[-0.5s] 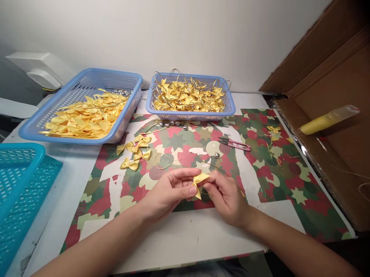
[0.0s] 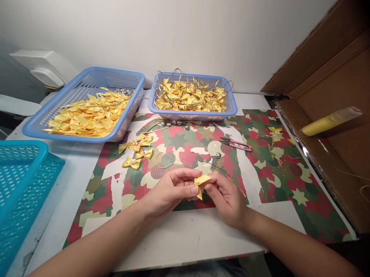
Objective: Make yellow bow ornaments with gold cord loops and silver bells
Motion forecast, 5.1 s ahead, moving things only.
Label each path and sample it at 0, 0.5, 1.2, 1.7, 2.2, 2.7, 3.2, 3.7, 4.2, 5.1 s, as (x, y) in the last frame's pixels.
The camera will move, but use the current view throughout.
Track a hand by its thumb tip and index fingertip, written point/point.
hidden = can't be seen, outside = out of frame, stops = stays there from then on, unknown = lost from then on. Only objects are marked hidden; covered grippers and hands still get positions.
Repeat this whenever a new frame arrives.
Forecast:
yellow ribbon bow: (199, 183) (198, 182) (199, 184) (198, 180) (196, 179) (196, 180) (199, 185) (201, 186) (199, 177) (172, 153)
left hand: (201, 191)/(200, 175) (200, 184)/(199, 176) (202, 185)/(198, 176) (200, 183)/(198, 174) (199, 183)/(197, 172) (198, 184)/(197, 173) (201, 187)/(199, 177) (201, 188)/(199, 178) (200, 181)/(198, 171) (168, 157)/(180, 151)
right hand: (206, 184)/(202, 192) (205, 181)/(202, 191) (204, 183)/(204, 194) (202, 183)/(203, 188) (206, 181)/(207, 188) (207, 181)/(207, 188) (205, 185)/(202, 191) (203, 185)/(202, 191) (208, 175)/(205, 174) unknown

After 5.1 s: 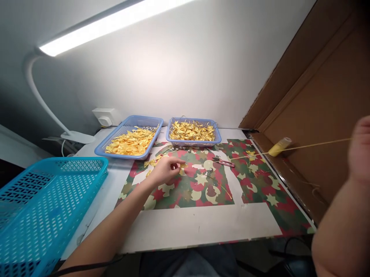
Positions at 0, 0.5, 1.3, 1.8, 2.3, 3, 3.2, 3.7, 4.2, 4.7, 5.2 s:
yellow ribbon bow: (181, 166) (187, 165) hidden hidden hidden hidden hidden hidden hidden (186, 164) (188, 155)
needle with yellow thread: hidden (315, 152) (301, 145) (220, 162) (218, 161) (215, 160) (215, 160) (215, 159) (220, 147) (229, 125) (263, 107)
small silver bell: (207, 171) (207, 171) (207, 171) (213, 156) (212, 157) (209, 155) (211, 156) (214, 158) (206, 166) (190, 182) hidden
left hand: (178, 168)/(186, 165) (182, 165)/(192, 164) (194, 166)/(197, 163) (212, 156)/(214, 162) (212, 156)/(215, 161) (209, 154)/(210, 155) (211, 154)/(212, 159) (214, 159)/(216, 160) (213, 156)/(212, 158) (183, 171)/(179, 167) (188, 159)/(187, 157)

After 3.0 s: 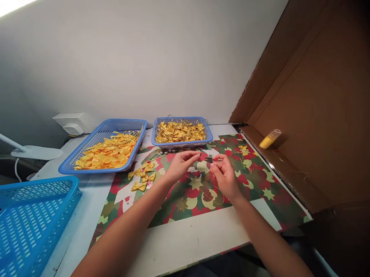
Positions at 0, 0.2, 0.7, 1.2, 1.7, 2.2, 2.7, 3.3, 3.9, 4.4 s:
yellow ribbon bow: hidden hidden hidden hidden (177, 170) (178, 159) (192, 166) (195, 168) stops
needle with yellow thread: (208, 162) (209, 162) (209, 161) (213, 150) (223, 125) (268, 100) (200, 161) (198, 170) stops
small silver bell: (201, 157) (204, 158) (207, 161) (197, 174) (167, 216) hidden hidden hidden hidden hidden
left hand: (202, 156)/(202, 156) (203, 156)/(205, 161) (207, 162)/(210, 162) (207, 160)/(205, 163) (175, 177)/(170, 174) (180, 163)/(177, 161) (193, 164)/(188, 167) (196, 168)/(191, 171) (196, 170)/(188, 174) (195, 171)/(189, 174)
right hand: (212, 163)/(213, 161) (209, 165)/(212, 164) (209, 165)/(210, 162) (202, 165)/(198, 165) (224, 117)/(219, 122) unknown

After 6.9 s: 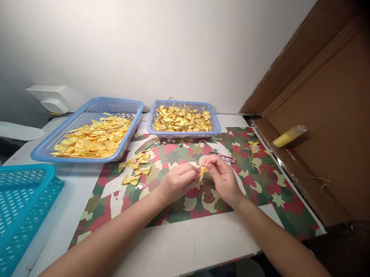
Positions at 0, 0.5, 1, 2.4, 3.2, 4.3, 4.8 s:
yellow ribbon bow: (202, 172) (192, 161) (192, 167) (205, 192) (192, 171) (193, 173) (195, 169)
needle with yellow thread: (204, 165) (257, 144) (313, 123) (225, 140) hidden hidden hidden
small silver bell: hidden hidden hidden (202, 200) (192, 175) stops
left hand: (198, 175)/(197, 184) (189, 162)/(194, 162) (192, 163)/(193, 168) (217, 192)/(211, 190) (195, 163)/(201, 171) (197, 166)/(196, 174) (194, 170)/(191, 183)

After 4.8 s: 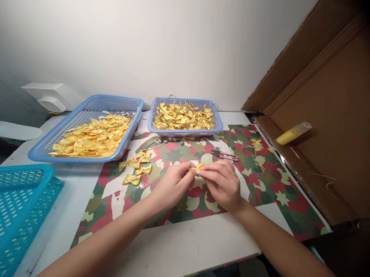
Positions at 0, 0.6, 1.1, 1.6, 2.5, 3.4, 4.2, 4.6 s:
yellow ribbon bow: (198, 168) (196, 171) (198, 172) (197, 166) (199, 184) (99, 192) (193, 214) (191, 213)
needle with yellow thread: hidden hidden hidden hidden (218, 171) (251, 160) (196, 123) (190, 132)
small silver bell: (198, 174) (198, 174) (200, 175) (196, 170) (196, 186) hidden hidden hidden
left hand: (197, 169)/(194, 182) (202, 178)/(197, 183) (204, 180)/(201, 173) (198, 168)/(192, 170) (201, 189)/(198, 179) (97, 212)/(101, 199) (189, 221)/(194, 219) (190, 232)/(198, 230)
right hand: (207, 173)/(198, 175) (207, 175)/(201, 177) (203, 171)/(201, 171) (198, 177)/(199, 165) (210, 163)/(219, 173) (249, 156)/(249, 159) (191, 95)/(193, 93) (186, 104)/(186, 103)

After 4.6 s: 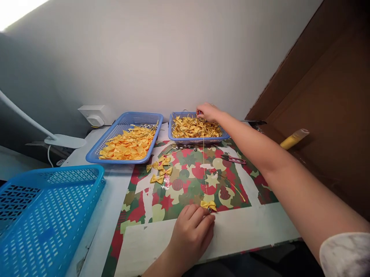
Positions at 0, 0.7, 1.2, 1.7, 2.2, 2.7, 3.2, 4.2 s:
yellow ribbon bow: (209, 206) (213, 205) (206, 198) (206, 198) (206, 198) (206, 198) (206, 198) hidden
needle with yellow thread: (203, 138) (205, 148) stops
gold cord piece: (234, 185) (234, 185) (232, 184) (230, 183) (222, 181) (220, 188) (206, 194) (211, 185)
pink thread snips: (234, 159) (234, 159) (234, 159) (234, 159) (234, 159) (234, 159) (233, 157) (217, 180)
left hand: (210, 219)/(216, 217) (206, 214)/(215, 211) (201, 209)/(210, 207) (203, 212)/(210, 214) (209, 175)/(199, 161) (210, 165)/(214, 172) (213, 171)/(210, 190) (215, 183)/(207, 200)
right hand: (198, 116)/(197, 115) (212, 144)/(212, 144) (179, 157)/(178, 155) (235, 188)/(242, 194) (224, 190)/(235, 197) (218, 192)/(230, 198) (232, 155)/(234, 158) (217, 179)/(221, 191)

